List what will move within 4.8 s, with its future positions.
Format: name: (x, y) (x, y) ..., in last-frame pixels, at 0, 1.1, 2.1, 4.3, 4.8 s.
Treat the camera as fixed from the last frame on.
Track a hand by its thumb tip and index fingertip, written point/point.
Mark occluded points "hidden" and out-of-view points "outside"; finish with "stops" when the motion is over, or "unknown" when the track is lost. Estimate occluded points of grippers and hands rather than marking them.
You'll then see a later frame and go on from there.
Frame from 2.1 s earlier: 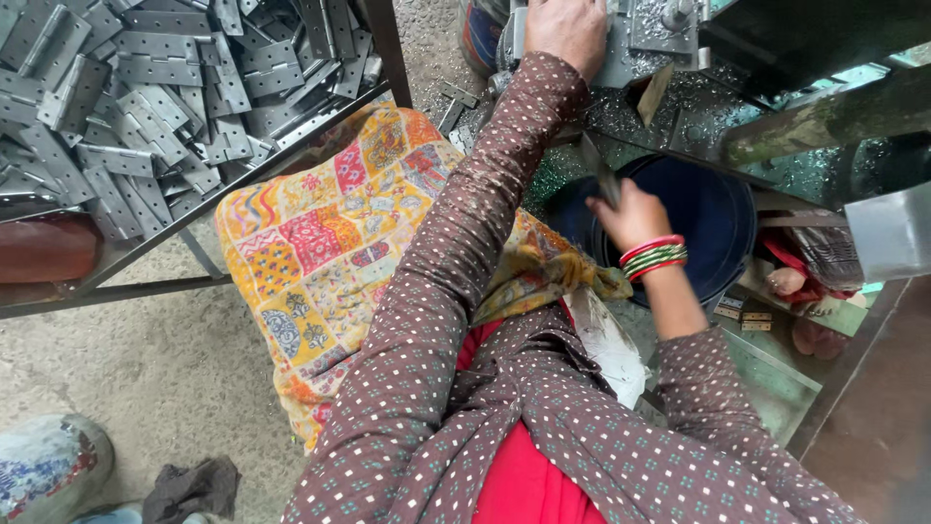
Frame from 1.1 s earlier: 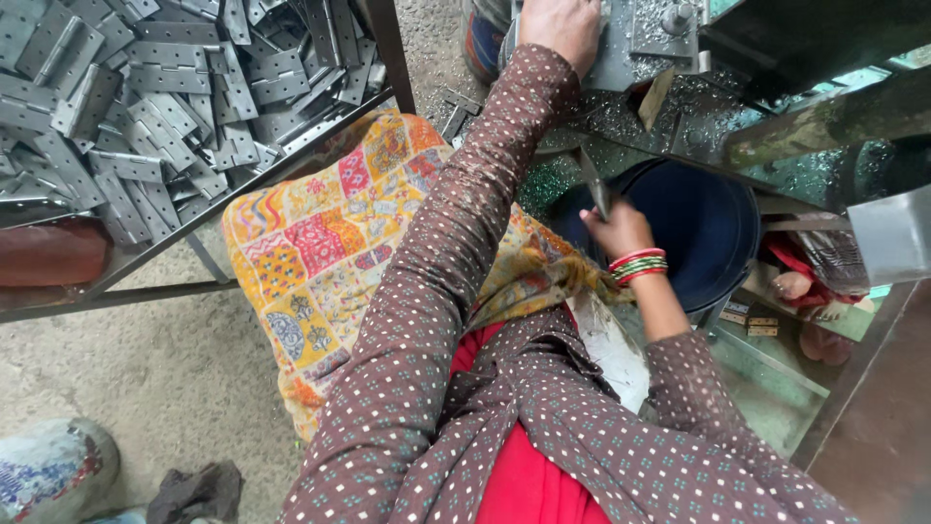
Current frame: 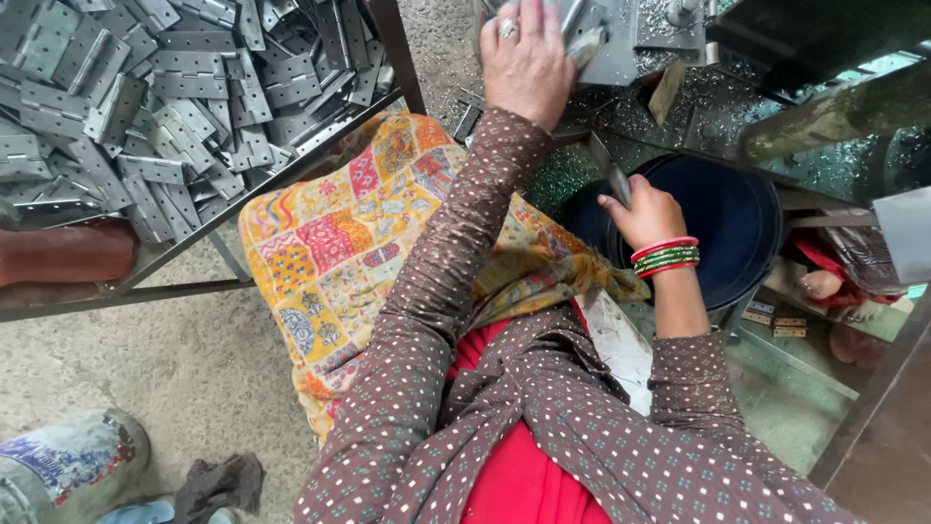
metal machine lever: (608, 163) (603, 181) (592, 178) (600, 164) (606, 171)
steel hinge: (573, 20) (600, 23) (611, 16) hidden hidden
left hand: (569, 51)/(547, 13) (611, 75)/(603, 49) (605, 24)/(602, 12) unknown
right hand: (601, 199)/(629, 197) (594, 211)/(614, 205) (588, 205)/(607, 206) (593, 209)/(612, 214) (594, 206)/(618, 211)

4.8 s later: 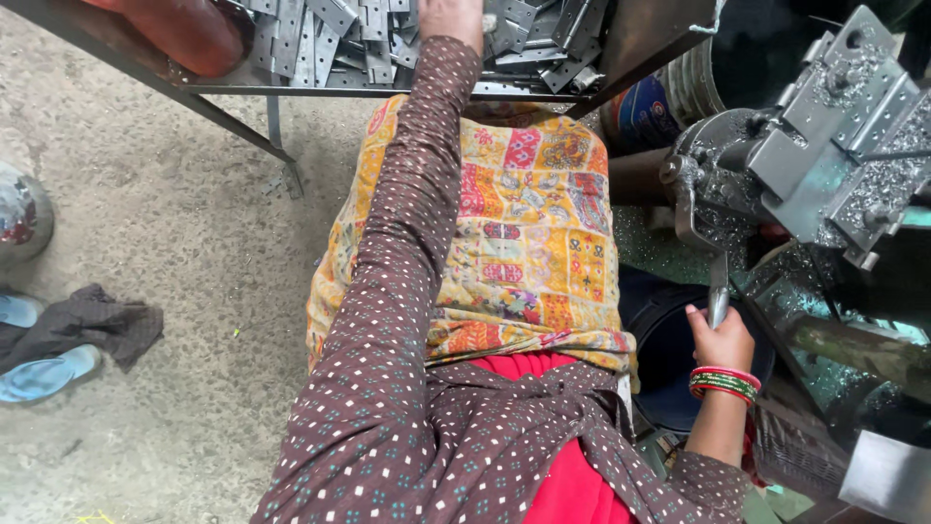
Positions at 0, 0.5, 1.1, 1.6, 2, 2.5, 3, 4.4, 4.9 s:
metal machine lever: (719, 284) (729, 280) (736, 271) (737, 274) (701, 269) (708, 267) (728, 267) (765, 286) (765, 286)
steel hinge: hidden hidden (837, 145) (839, 150) (839, 142) (819, 146) (821, 143) (823, 205) (843, 144)
right hand: (690, 306)/(702, 321) (696, 298)/(709, 310) (689, 286)/(707, 298) (687, 286)/(706, 296) (667, 279)/(679, 287) (671, 286)/(688, 297) (680, 291)/(699, 301) (758, 288)/(782, 293) (761, 293)/(782, 296)

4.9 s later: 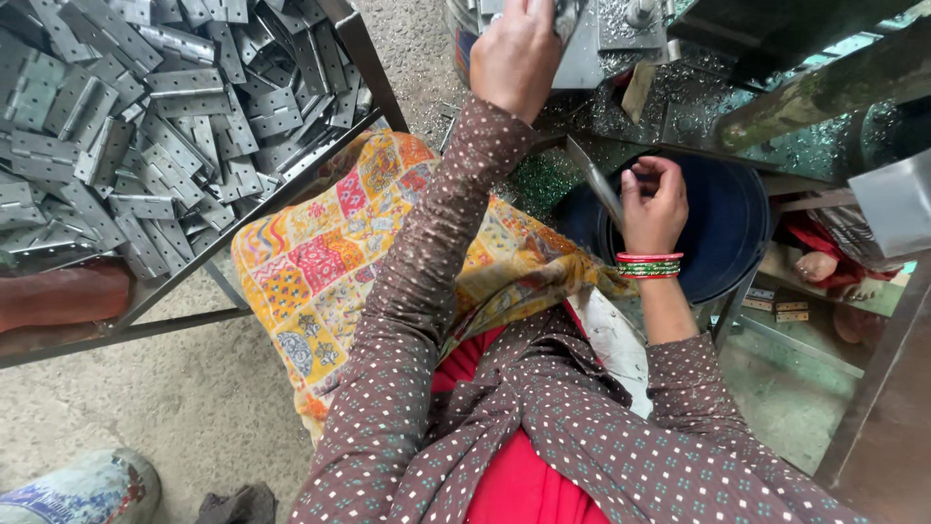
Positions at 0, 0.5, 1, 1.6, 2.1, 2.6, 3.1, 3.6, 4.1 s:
metal machine lever: (592, 175) (592, 175) (592, 175) (584, 168) (586, 171) (583, 173) (587, 168) (580, 171) (574, 186)
steel hinge: (561, 15) (544, 11) (574, 20) (562, 13) (569, 14) (575, 14) (582, 14) (583, 19) (584, 27)
left hand: (549, 14)/(545, 2) (542, 46)/(518, 6) (570, 51)/(563, 22) (544, 34)/(539, 25) unknown
right hand: (629, 169)/(647, 159) (628, 172)/(646, 163) (615, 178)/(630, 172) (576, 209)/(605, 201) (580, 210)/(609, 201) (578, 210)/(611, 197) (582, 204)/(615, 194) (577, 204)/(597, 201) (576, 209)/(595, 209)

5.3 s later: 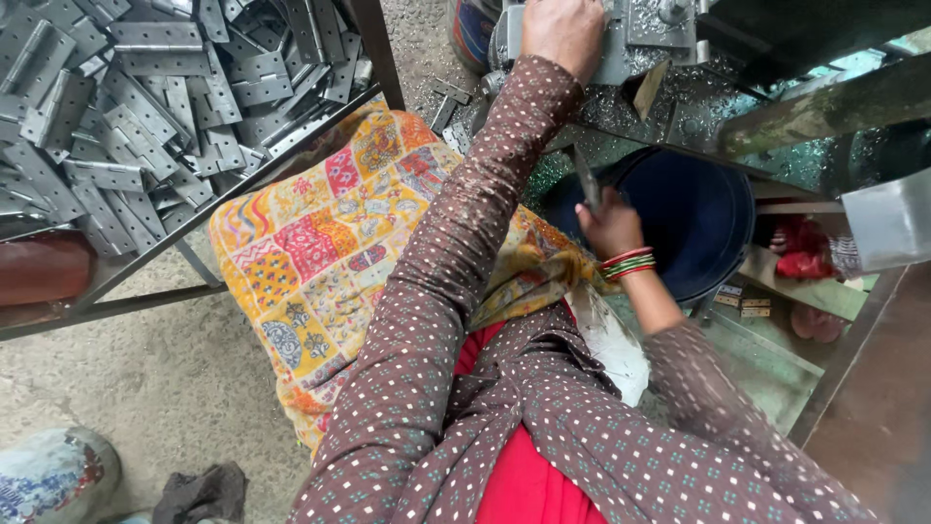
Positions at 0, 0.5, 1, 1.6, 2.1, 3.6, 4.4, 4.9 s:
metal machine lever: (585, 175) (603, 173) (587, 175) (589, 166) (589, 165) (573, 187) (590, 175) (583, 172)
steel hinge: hidden hidden hidden (237, 87) (540, 13) (583, 26) (552, 97) (582, 24)
left hand: (586, 7)/(582, 18) (493, 80)/(485, 36) (218, 106)/(206, 100) (236, 99)/(198, 89) (520, 49)/(512, 13) (574, 60)/(568, 36) (557, 107)/(553, 70) (564, 23)/(555, 7)
right hand: (582, 203)/(606, 197) (591, 211)/(620, 190) (584, 220)/(609, 212) (580, 204)/(609, 199) (581, 206)/(613, 198) (567, 218)/(585, 216) (578, 213)/(602, 213) (575, 212)/(603, 211)

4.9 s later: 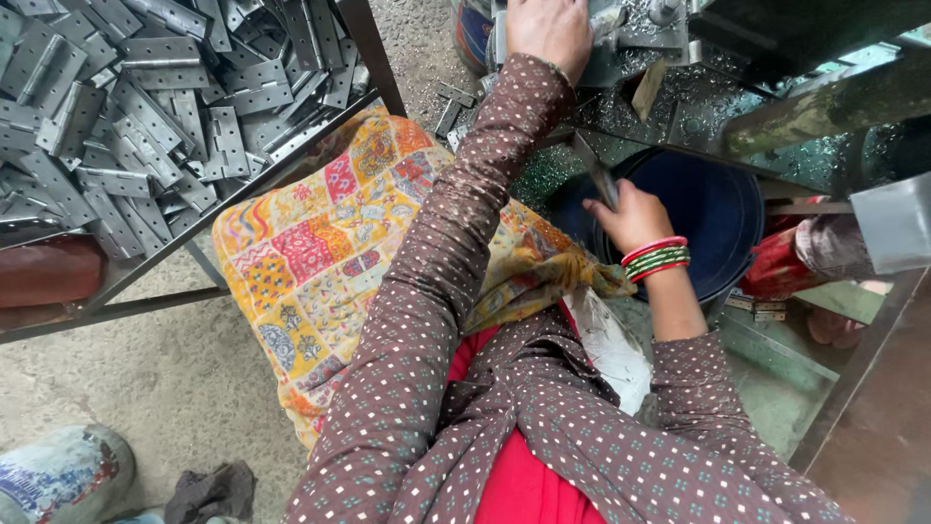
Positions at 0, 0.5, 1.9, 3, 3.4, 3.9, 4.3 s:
left hand: (575, 17)/(567, 1) (576, 43)/(575, 18) (586, 55)/(577, 13) (582, 24)/outside (579, 6)/(570, 5) (586, 18)/(577, 16) (572, 30)/(571, 13)
right hand: (587, 206)/(615, 205) (587, 211)/(610, 207) (590, 193)/(617, 189) (576, 205)/(595, 205) (580, 202)/(602, 205) (583, 205)/(609, 208) (577, 208)/(593, 204)

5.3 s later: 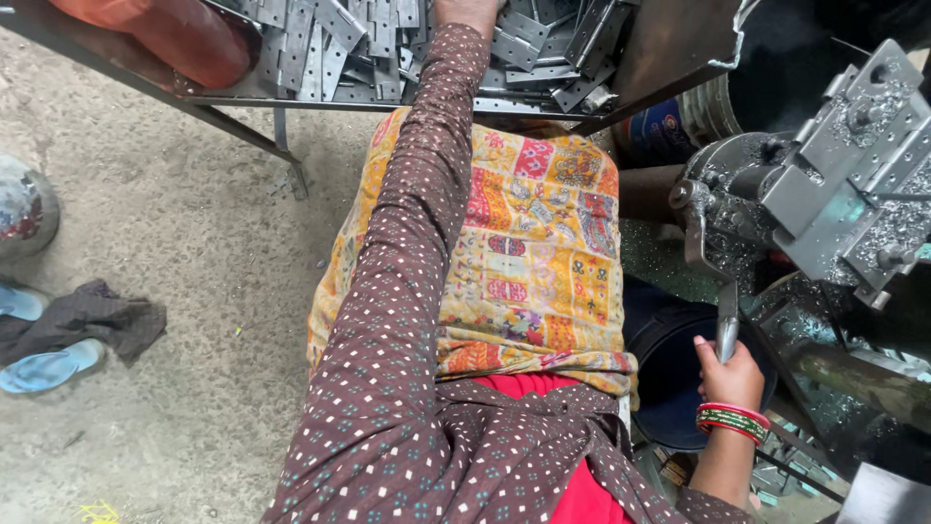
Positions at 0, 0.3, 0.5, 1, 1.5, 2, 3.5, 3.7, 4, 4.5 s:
metal machine lever: (727, 314) (741, 301) (737, 286) (733, 289) (717, 281) (715, 283) (691, 281) (699, 282) (736, 296) (739, 292)
steel hinge: hidden hidden hidden (882, 193) (859, 170) (857, 174) (831, 162) (832, 165) (842, 212) (878, 194)
right hand: (697, 336)/(706, 350) (708, 323)/(718, 335) (708, 310)/(723, 322) (707, 307)/(722, 319) (691, 304)/(709, 313) (688, 306)/(704, 319) (673, 296)/(684, 306) (680, 305)/(698, 313) (719, 306)/(750, 308) (715, 310)/(745, 308)

